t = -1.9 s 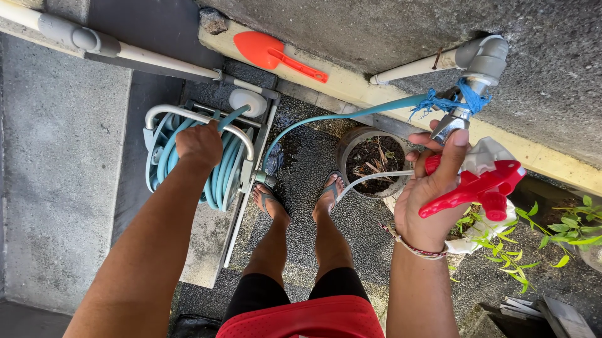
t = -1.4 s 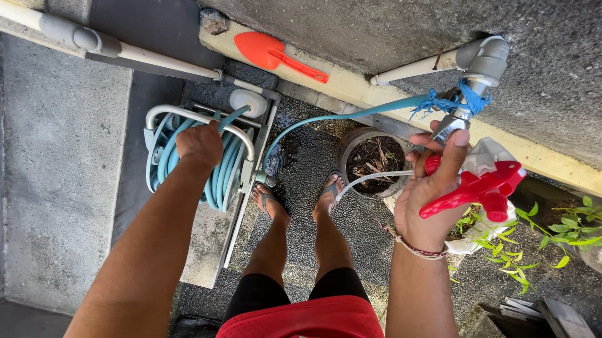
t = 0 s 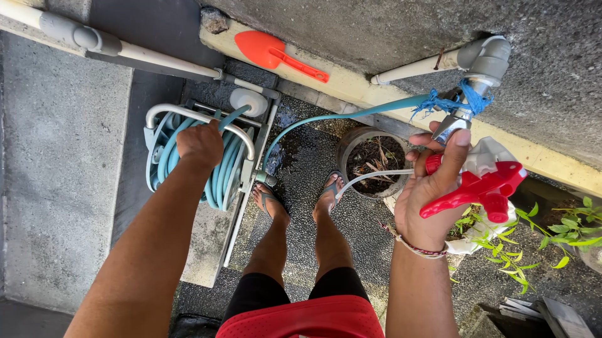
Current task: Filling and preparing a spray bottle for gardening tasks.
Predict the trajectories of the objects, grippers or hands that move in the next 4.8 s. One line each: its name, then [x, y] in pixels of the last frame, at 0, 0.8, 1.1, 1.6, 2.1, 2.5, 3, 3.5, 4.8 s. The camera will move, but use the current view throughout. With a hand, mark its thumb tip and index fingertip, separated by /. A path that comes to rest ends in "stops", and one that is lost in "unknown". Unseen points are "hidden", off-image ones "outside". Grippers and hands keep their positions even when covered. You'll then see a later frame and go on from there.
red and white trigger spray head: [483, 178] [493, 178] [491, 178] [523, 155] [496, 163] [512, 163] [510, 167] [504, 164] [499, 183]
metal tap handle: [451, 129] [457, 130] [453, 131] [449, 131] [447, 136] [448, 133] [453, 130] [452, 123] [464, 127]
left hand: [219, 137]/[211, 125] [219, 135]/[211, 123] [220, 135]/[213, 122] [218, 136]/[211, 123] [218, 136]/[212, 121] [217, 138]/[210, 126] [210, 135]/[203, 119] [191, 142]/[186, 120] [202, 129]/[180, 121]
right hand: [467, 136]/[453, 128] [483, 139]/[440, 138] [484, 145]/[456, 137] [463, 127]/[432, 127] [473, 130]/[431, 137] [471, 127]/[437, 119] [471, 127]/[439, 119] [471, 127]/[444, 120] [471, 143]/[439, 130]

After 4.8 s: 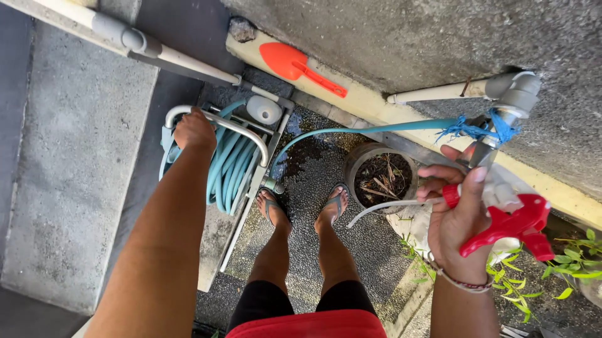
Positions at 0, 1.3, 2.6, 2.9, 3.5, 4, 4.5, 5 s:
red and white trigger spray head: [510, 212] [344, 189] [352, 183] [352, 187] [351, 188] [331, 177] [296, 117] [263, 53]
light blue garden hose: [220, 160] [207, 156] stops
metal tap handle: [482, 155] [461, 160] [470, 142] [478, 143] [473, 139] [461, 147] [461, 147] hidden
left hand: [216, 128]/[195, 119] [351, 234]/[352, 204] [359, 204]/[369, 204] [359, 211]/[367, 210] [356, 212]/[364, 212] [337, 208]/[345, 204] [280, 202]/[265, 177] [244, 213]/[243, 196]
right hand: [486, 171]/[455, 155] [352, 200]/[353, 180] [432, 128]/[446, 151] [443, 132]/[457, 164] [439, 128]/[454, 160] [447, 193]/[397, 161] [289, 136]/[291, 137] [252, 80]/[255, 77]

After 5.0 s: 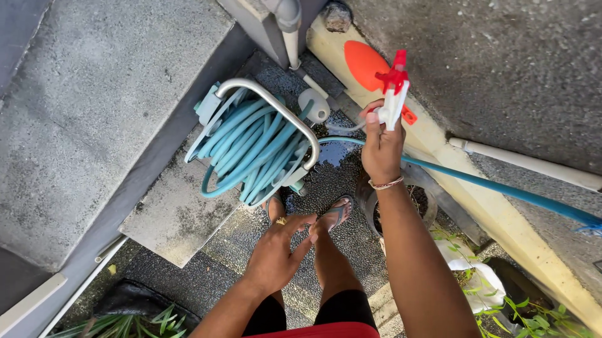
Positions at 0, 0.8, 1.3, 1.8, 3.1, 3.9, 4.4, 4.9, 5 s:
red and white trigger spray head: [394, 92] [330, 87] [343, 76] [351, 82] [402, 149] hidden hidden hidden hidden
translucent white plastic bottle: [314, 105] [314, 105] [314, 105] [324, 89] [354, 148] [344, 249] [397, 332] outside outside
left hand: [314, 239]/[313, 219] [294, 212]/[294, 196] [290, 214]/[290, 199] [288, 220]/[289, 204] [326, 171]/[340, 172] [250, 250]/[343, 206] outside unknown
right hand: [371, 112]/[371, 108] [322, 102]/[326, 90] [319, 102]/[330, 82] [316, 106]/[332, 75] [350, 165]/[368, 137] unknown

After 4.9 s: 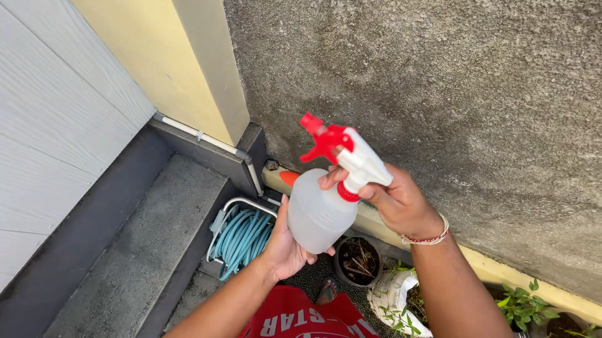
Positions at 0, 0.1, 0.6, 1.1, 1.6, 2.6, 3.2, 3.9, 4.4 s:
red and white trigger spray head: [350, 155] [366, 142] [392, 135] [412, 124] [404, 138] [464, 151] [484, 168] [487, 163] [493, 161]
translucent white plastic bottle: [321, 210] [327, 209] [344, 211] [345, 206] [362, 228] [363, 217] [358, 226] [360, 228] [364, 212]
left hand: [282, 195]/[331, 205] [285, 195]/[334, 204] [299, 198]/[352, 206] [295, 198]/[346, 205] [321, 200]/[375, 227] [313, 219]/[354, 215] [335, 255]/[343, 223] [364, 250]/[324, 217] [358, 248]/[333, 206]
right hand: [360, 193]/[337, 182] [371, 187]/[350, 168] [401, 184]/[368, 165] [402, 175]/[384, 153] [428, 189]/[380, 164] [405, 183]/[415, 208] [427, 188]/[434, 220] [442, 165]/[444, 202] [470, 186]/[436, 162]

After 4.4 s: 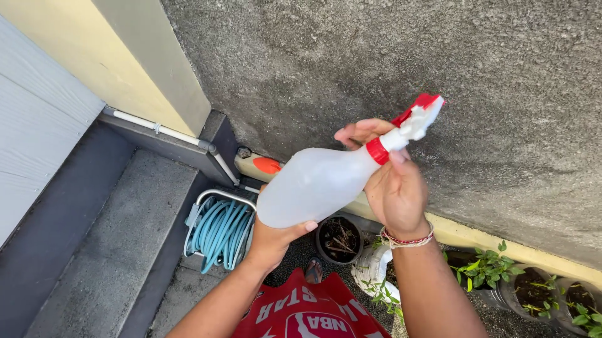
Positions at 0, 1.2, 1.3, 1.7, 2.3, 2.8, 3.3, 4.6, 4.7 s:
red and white trigger spray head: [414, 120] [421, 129] [417, 127] [408, 119] [398, 121] [430, 162] [429, 161] [404, 160] [400, 160]
translucent white plastic bottle: [312, 186] [315, 189] [318, 190] [318, 194] [314, 188] [327, 214] [316, 207] stops
left hand: [316, 222]/[291, 185] [322, 226]/[311, 198] [320, 227]/[311, 198] [316, 230]/[318, 207] [314, 226]/[312, 207] [310, 242]/[324, 230] [324, 237]/[295, 207] [310, 232]/[312, 214] [312, 234]/[306, 209]
right hand: [395, 147]/[365, 127] [369, 142]/[361, 135] [381, 150]/[366, 134] [379, 158]/[376, 134] [372, 155]/[370, 144] [366, 173]/[376, 194] [371, 153]/[378, 185] [407, 182]/[398, 136] [398, 177]/[397, 136]

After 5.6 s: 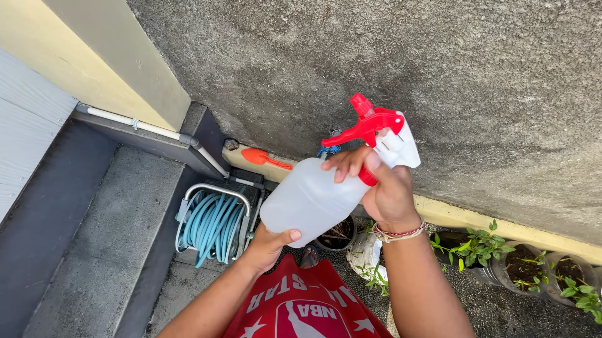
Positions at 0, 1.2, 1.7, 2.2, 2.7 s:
red and white trigger spray head: [386, 134] [376, 153] [383, 157] [446, 254] [463, 299]
translucent white plastic bottle: [310, 201] [305, 204] [308, 203] [358, 263] [430, 310]
left hand: [297, 232]/[297, 204] [301, 237]/[301, 204] [293, 233]/[297, 202] [322, 264]/[347, 264] [346, 306]/[349, 272]
right hand: [377, 151]/[365, 164] [366, 154]/[341, 139] [358, 170]/[351, 129] [430, 256]/[423, 216] [459, 298]/[450, 274]

